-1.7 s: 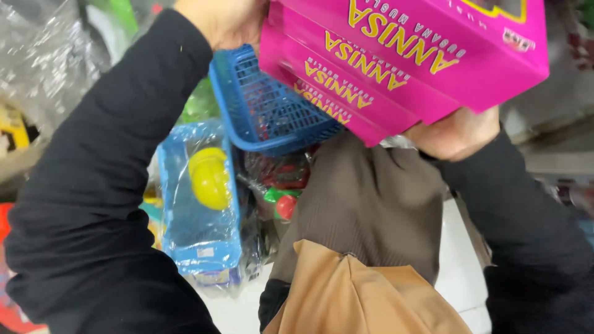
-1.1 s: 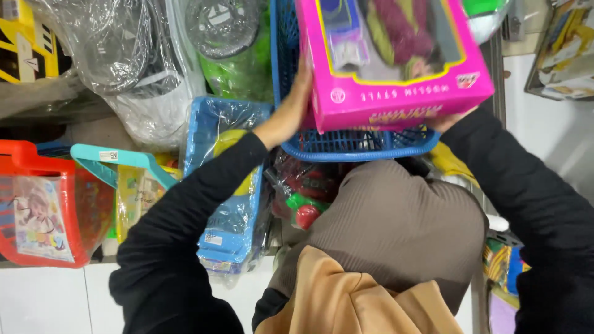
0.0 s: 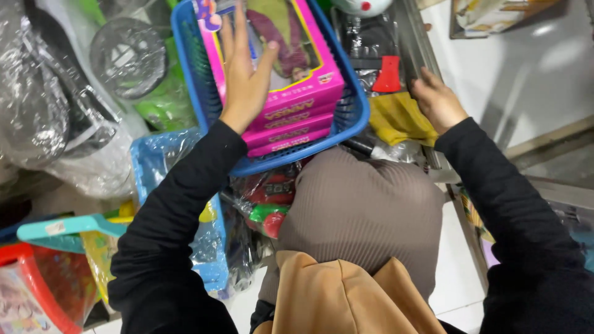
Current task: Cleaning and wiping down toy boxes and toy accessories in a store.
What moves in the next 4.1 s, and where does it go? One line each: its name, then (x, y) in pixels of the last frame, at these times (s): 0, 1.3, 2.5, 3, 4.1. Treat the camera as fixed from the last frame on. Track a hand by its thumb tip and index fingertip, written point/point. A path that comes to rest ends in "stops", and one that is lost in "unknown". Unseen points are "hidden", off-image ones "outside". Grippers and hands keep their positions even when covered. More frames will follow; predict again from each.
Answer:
yellow cloth: (401, 119) (417, 111) (543, 170) (544, 203) (513, 245)
red and black toy axe: (373, 67) (373, 85) (407, 207) (418, 209) (396, 257)
left hand: (275, 48)/(239, 9) (354, 81)/(358, 70) (419, 211)/(426, 177) (398, 221)/(415, 182) (394, 259)/(408, 234)
right hand: (423, 80)/(418, 71) (412, 126)/(410, 127) (443, 210)/(447, 165) (466, 231)/(480, 190) (427, 253)/(423, 219)

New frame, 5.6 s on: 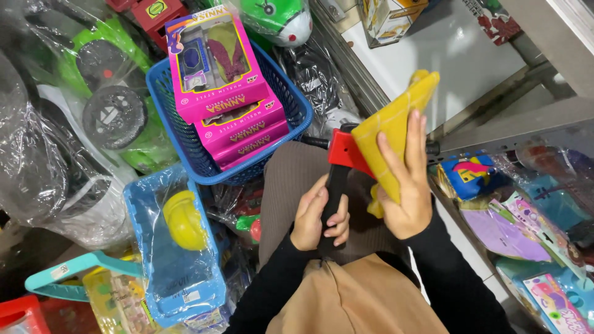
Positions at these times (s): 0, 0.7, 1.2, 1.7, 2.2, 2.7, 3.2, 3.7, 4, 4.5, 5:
yellow cloth: (394, 130) (396, 120) (372, 140) (398, 110) (374, 137) (382, 106) (368, 127) (386, 115) (388, 126) (390, 138) (385, 140)
red and black toy axe: (339, 178) (344, 166) (339, 128) (344, 164) (327, 162) (341, 169) (326, 196) (342, 173) (335, 176) (346, 176) (356, 183)
left hand: (323, 186)/(345, 169) (329, 177)/(351, 160) (325, 171)/(348, 170) (330, 179)/(351, 159) (317, 171)/(337, 150) (333, 183)/(349, 163) (315, 179)/(338, 164) (336, 189)/(352, 169) (321, 188)/(344, 170) (329, 189)/(354, 175) (338, 193)/(365, 182)
right hand: (378, 189)/(370, 141) (371, 174)/(360, 128) (354, 194)/(332, 160) (379, 170)/(366, 122) (366, 183)/(353, 155) (363, 171)/(342, 122) (354, 184)/(333, 151) (370, 174)/(350, 129) (404, 177)/(366, 130) (431, 166)/(370, 131) (422, 153)/(375, 132)

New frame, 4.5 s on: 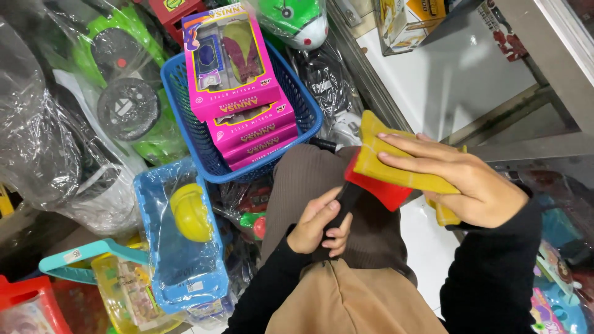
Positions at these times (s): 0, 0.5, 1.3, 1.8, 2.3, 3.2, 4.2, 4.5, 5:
yellow cloth: (399, 162) (394, 163) (439, 145) (424, 149) (406, 141) (384, 152) (363, 168) (357, 185) (367, 176)
red and black toy axe: (352, 191) (362, 199) (346, 185) (348, 184) (358, 190) (352, 184) (384, 120) (358, 118) (379, 115)
left hand: (335, 203)/(359, 190) (343, 208)/(369, 198) (327, 200)/(348, 182) (335, 199)/(353, 178) (342, 202)/(361, 184) (336, 194)/(357, 177) (319, 190)/(347, 190) (317, 187)/(333, 170) (315, 199)/(333, 190)
right hand: (436, 192)/(380, 155) (429, 179)/(385, 155) (471, 157)/(431, 133) (436, 176)/(404, 140) (429, 174)/(388, 147) (405, 171)/(378, 134) (371, 211)/(337, 182) (357, 232)/(325, 207) (368, 219)/(333, 199)

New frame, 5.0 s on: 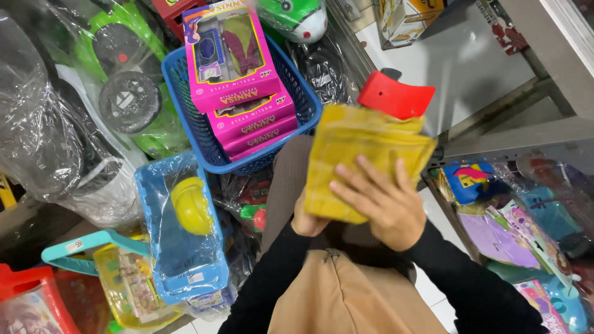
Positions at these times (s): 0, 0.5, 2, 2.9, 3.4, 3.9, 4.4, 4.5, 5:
yellow cloth: (367, 160) (377, 130) (366, 131) (367, 142) (436, 140) (398, 108) (408, 105) (429, 85) (417, 111)
red and black toy axe: (379, 102) (346, 199) (337, 198) (332, 202) (345, 134) (338, 173) (351, 162) (364, 149) (388, 180)
left hand: (315, 187)/(333, 178) (321, 189)/(343, 179) (321, 185)/(342, 181) (307, 188)/(334, 188) (308, 180)/(326, 153) (317, 187)/(339, 160) (318, 190)/(343, 164) (318, 193)/(344, 167) (335, 207)/(340, 171)
right hand: (368, 203)/(333, 182) (363, 183)/(344, 151) (357, 183)/(340, 143) (359, 191)/(333, 161) (461, 182)/(447, 145) (398, 164)/(371, 126) (407, 154)/(382, 116) (432, 137)/(419, 92) (447, 122)/(443, 107)

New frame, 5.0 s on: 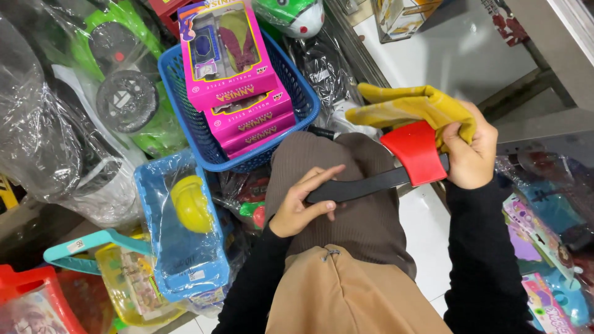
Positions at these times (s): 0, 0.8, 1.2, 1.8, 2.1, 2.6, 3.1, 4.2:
yellow cloth: (418, 108) (411, 114) (414, 117) (402, 122) (394, 127) (427, 111) (397, 140) (367, 156)
red and black toy axe: (388, 178) (368, 177) (364, 182) (350, 184) (348, 189) (369, 173) (332, 192) (375, 95)
left hand: (334, 205)/(339, 168) (338, 197)/(338, 166) (339, 200)/(340, 168) (335, 197)/(340, 172) (338, 201)/(340, 178) (325, 192)/(334, 178) stops
right hand: (448, 119)/(444, 103) (410, 163)/(394, 124) (401, 163)/(384, 127) (394, 166)/(371, 127) (391, 166)/(368, 126) (408, 172)/(396, 131) (392, 183)/(378, 149) (371, 196)/(350, 167)

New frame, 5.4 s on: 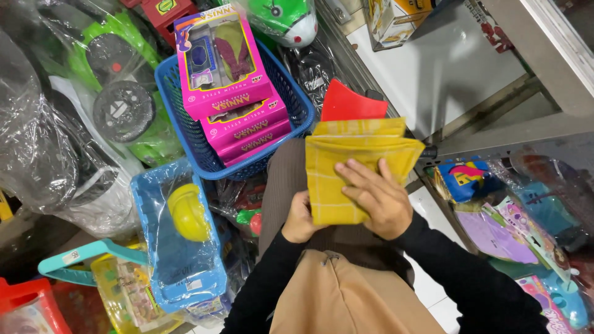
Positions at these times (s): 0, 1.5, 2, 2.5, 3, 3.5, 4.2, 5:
yellow cloth: (357, 167) (394, 128) (388, 142) (385, 140) (388, 122) (399, 112) (407, 115) (383, 149)
red and black toy axe: (353, 108) (359, 155) (325, 193) (316, 194) (350, 179) (363, 171) (368, 176) (322, 197)
left hand: (333, 217)/(332, 195) (299, 175)/(319, 159) (307, 181)/(303, 153) (324, 193)/(302, 155) (315, 199)/(295, 160) (313, 199)/(292, 157) (325, 203)/(302, 161) (309, 184)/(292, 152)
right hand: (362, 208)/(345, 186) (425, 161)/(398, 128) (372, 191)/(347, 163) (381, 178)/(355, 149) (391, 170)/(362, 136) (416, 159)/(406, 111) (399, 168)/(377, 127) (371, 202)/(350, 167)

